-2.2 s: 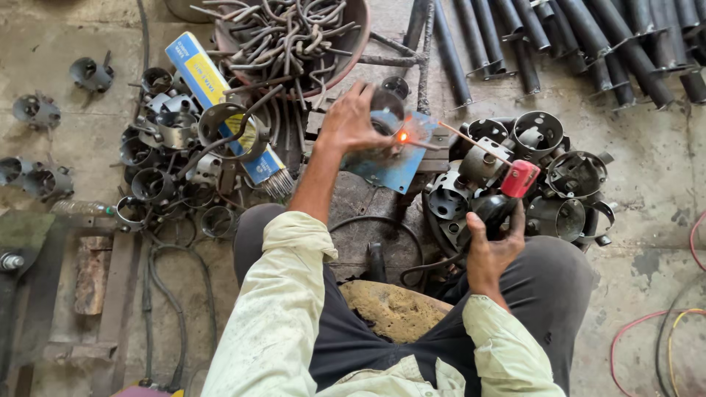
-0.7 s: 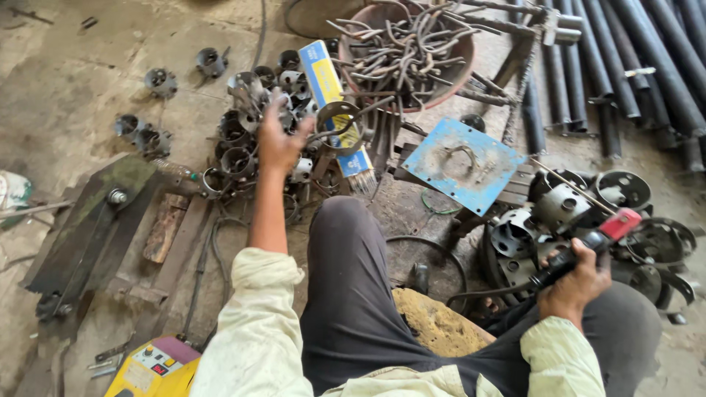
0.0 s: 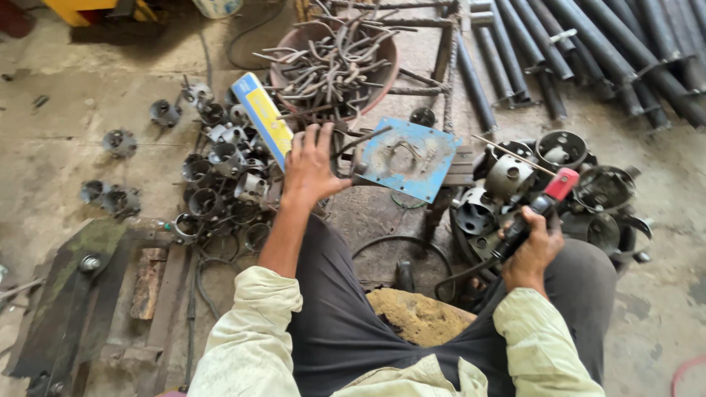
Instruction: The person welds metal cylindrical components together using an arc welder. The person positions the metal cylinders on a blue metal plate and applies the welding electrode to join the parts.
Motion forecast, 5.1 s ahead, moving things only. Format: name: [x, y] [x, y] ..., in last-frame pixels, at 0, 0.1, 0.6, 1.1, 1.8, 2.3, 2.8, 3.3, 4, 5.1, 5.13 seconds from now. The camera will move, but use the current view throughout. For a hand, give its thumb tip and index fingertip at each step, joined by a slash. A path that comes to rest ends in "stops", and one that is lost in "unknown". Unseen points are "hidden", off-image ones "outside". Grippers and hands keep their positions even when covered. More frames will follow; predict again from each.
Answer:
red and black electrode holder: [543, 205] [545, 207] [549, 212] [552, 209] [544, 212] [547, 213] [546, 215] [542, 227] [434, 247] [413, 238] [412, 239]
steel ring with sockets and bent rod: [338, 156] [372, 157] [412, 149] [415, 144] [418, 146] [412, 146] [414, 147] [401, 151] stops
left hand: [345, 185]/[327, 124] [372, 194]/[367, 127] [396, 177]/[449, 179] [392, 152]/[435, 167] [454, 163]/[442, 127] [444, 156]/[432, 138] [447, 153]/[436, 134] [339, 124]/[334, 113] [369, 173]/[356, 118] [356, 164]/[358, 155] [356, 164]/[358, 155]
right hand: [529, 210]/[534, 204] [531, 212]/[538, 206] [539, 217]/[544, 209] [537, 215]/[538, 209] [522, 220]/[535, 210] [525, 221]/[538, 210] [525, 222]/[535, 211] [526, 238]/[534, 219] [413, 261]/[450, 234] [406, 249]/[417, 221] [406, 249]/[416, 221]

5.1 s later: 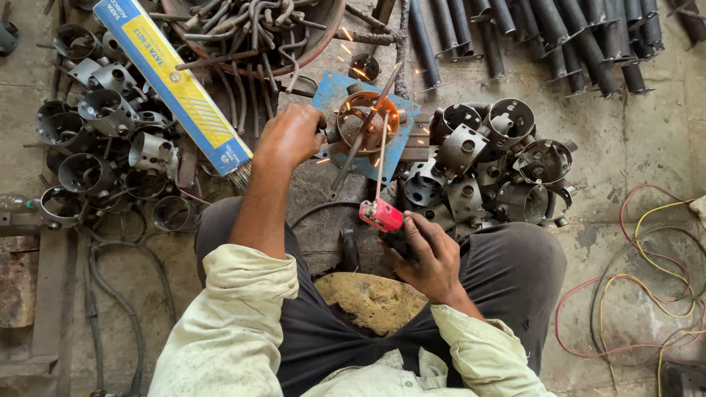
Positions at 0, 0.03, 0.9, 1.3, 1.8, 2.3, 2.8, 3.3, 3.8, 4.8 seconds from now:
small dark welding glass: [312, 117] [313, 116] [312, 112] [309, 109] [306, 109] [307, 102] [304, 98] [305, 97] [304, 101] [293, 105]
left hand: [319, 138]/[320, 126] [319, 137]/[320, 126] [324, 135]/[323, 124] [314, 132]/[322, 123] [321, 132]/[319, 124] [322, 130]/[318, 122] [320, 127]/[318, 123] [324, 129]/[316, 125] [317, 121]/[316, 115] [308, 116]/[301, 107]

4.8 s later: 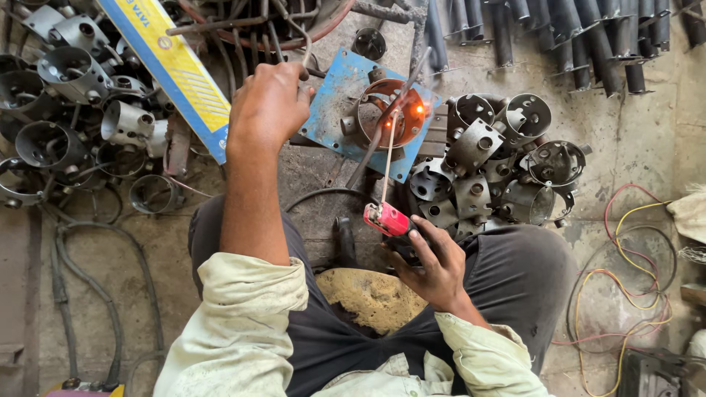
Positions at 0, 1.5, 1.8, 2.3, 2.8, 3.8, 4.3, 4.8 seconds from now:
red and black electrode holder: [403, 235] [546, 222] [601, 243] hidden hidden hidden hidden hidden
steel ring with sockets and bent rod: [390, 112] [389, 114] [410, 112] [496, 166] [552, 213] [525, 217] [517, 215] [458, 169]
small dark welding glass: [291, 75] [304, 112] stops
left hand: [310, 91]/[300, 78] [380, 168]/[345, 75] [384, 169]/[373, 78] [435, 211]/[484, 142] [462, 265]/[507, 175] [453, 265]/[488, 173] [444, 271]/[489, 165] [413, 230]/[430, 115]
right hand: [389, 249]/[413, 231] [511, 231]/[565, 224] [621, 258]/[593, 233] [519, 299]/[516, 300] [589, 246]/[586, 233] [572, 245]/[538, 207] [593, 249]/[544, 201] [654, 290]/[574, 283]

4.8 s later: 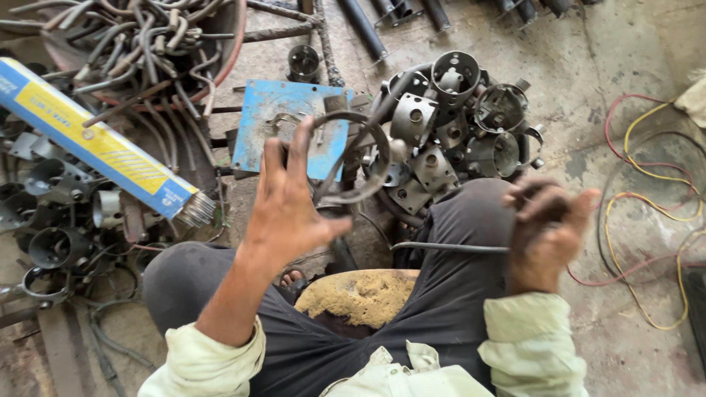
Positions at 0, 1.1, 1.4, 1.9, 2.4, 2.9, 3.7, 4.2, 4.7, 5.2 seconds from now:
steel ring with sockets and bent rod: [346, 157] [287, 149] [289, 148] [292, 148] [291, 147] [287, 144] [273, 137] stops
left hand: [346, 225]/[303, 116] [299, 203]/[251, 127] [300, 202]/[257, 128] [312, 201]/[261, 133] [311, 202]/[261, 133] [309, 198]/[258, 133] [182, 153]/[210, 146] [187, 154]/[214, 149] [201, 156]/[219, 151] [212, 154]/[225, 149]
right hand: [605, 202]/[529, 221] [376, 158]/[382, 158] [355, 153]/[348, 129] [353, 139]/[350, 120] [340, 146]/[332, 120] [334, 144]/[331, 117] [342, 161]/[339, 132] [337, 162]/[334, 145] [335, 165]/[337, 129] [335, 165]/[334, 146]

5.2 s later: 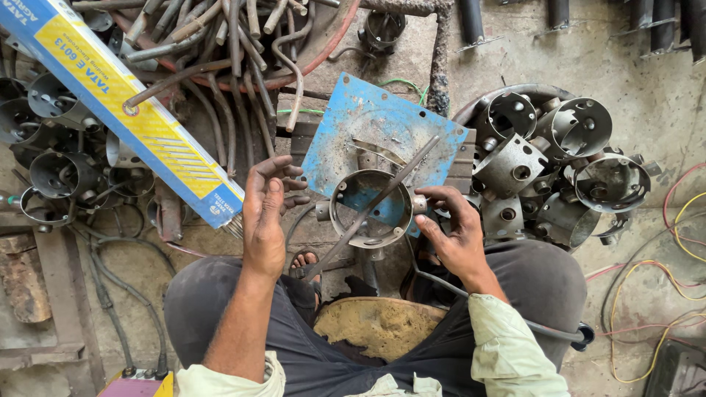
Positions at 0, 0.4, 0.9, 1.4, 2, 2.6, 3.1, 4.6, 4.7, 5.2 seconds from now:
red and black electrode holder: hidden hidden hidden hidden outside [567, 119] [549, 98] [406, 336] [405, 336] [402, 346]
small dark welding glass: [309, 148] [309, 148] [309, 148] [309, 148] [309, 148] [285, 130] [286, 127] [313, 113] [312, 113] [313, 106]
left hand: [276, 181]/[289, 162] [283, 179]/[292, 158] [277, 174]/[281, 152] [293, 149]/[292, 134] [452, 281]/[444, 278] [270, 154]/[255, 140] [273, 157]/[254, 136] [283, 152]/[262, 131] [283, 152]/[262, 131] [285, 145]/[266, 122]
right hand: [415, 220]/[420, 191] [487, 214]/[505, 174] [641, 297]/[620, 310] [605, 319]/[576, 301] [690, 359]/[696, 314] [507, 153]/[605, 109] [508, 150]/[569, 110] [406, 364]/[410, 355] [405, 366]/[409, 358] [404, 366]/[406, 364]

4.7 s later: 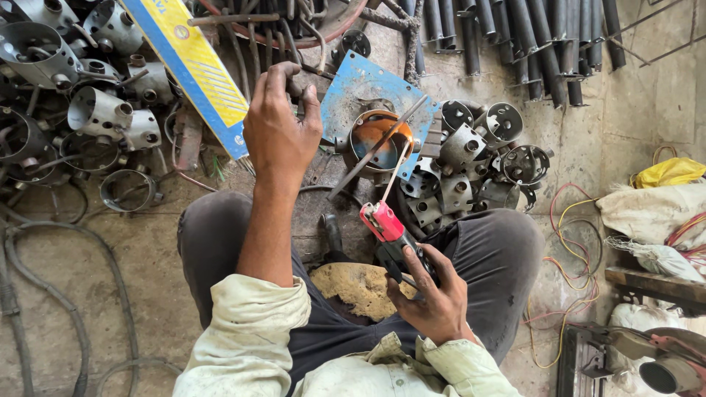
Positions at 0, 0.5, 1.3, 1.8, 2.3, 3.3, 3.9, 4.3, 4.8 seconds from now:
red and black electrode holder: [395, 244] [394, 251] [400, 242] [397, 248] [402, 244] [403, 245] [403, 242] [398, 259] [398, 250]

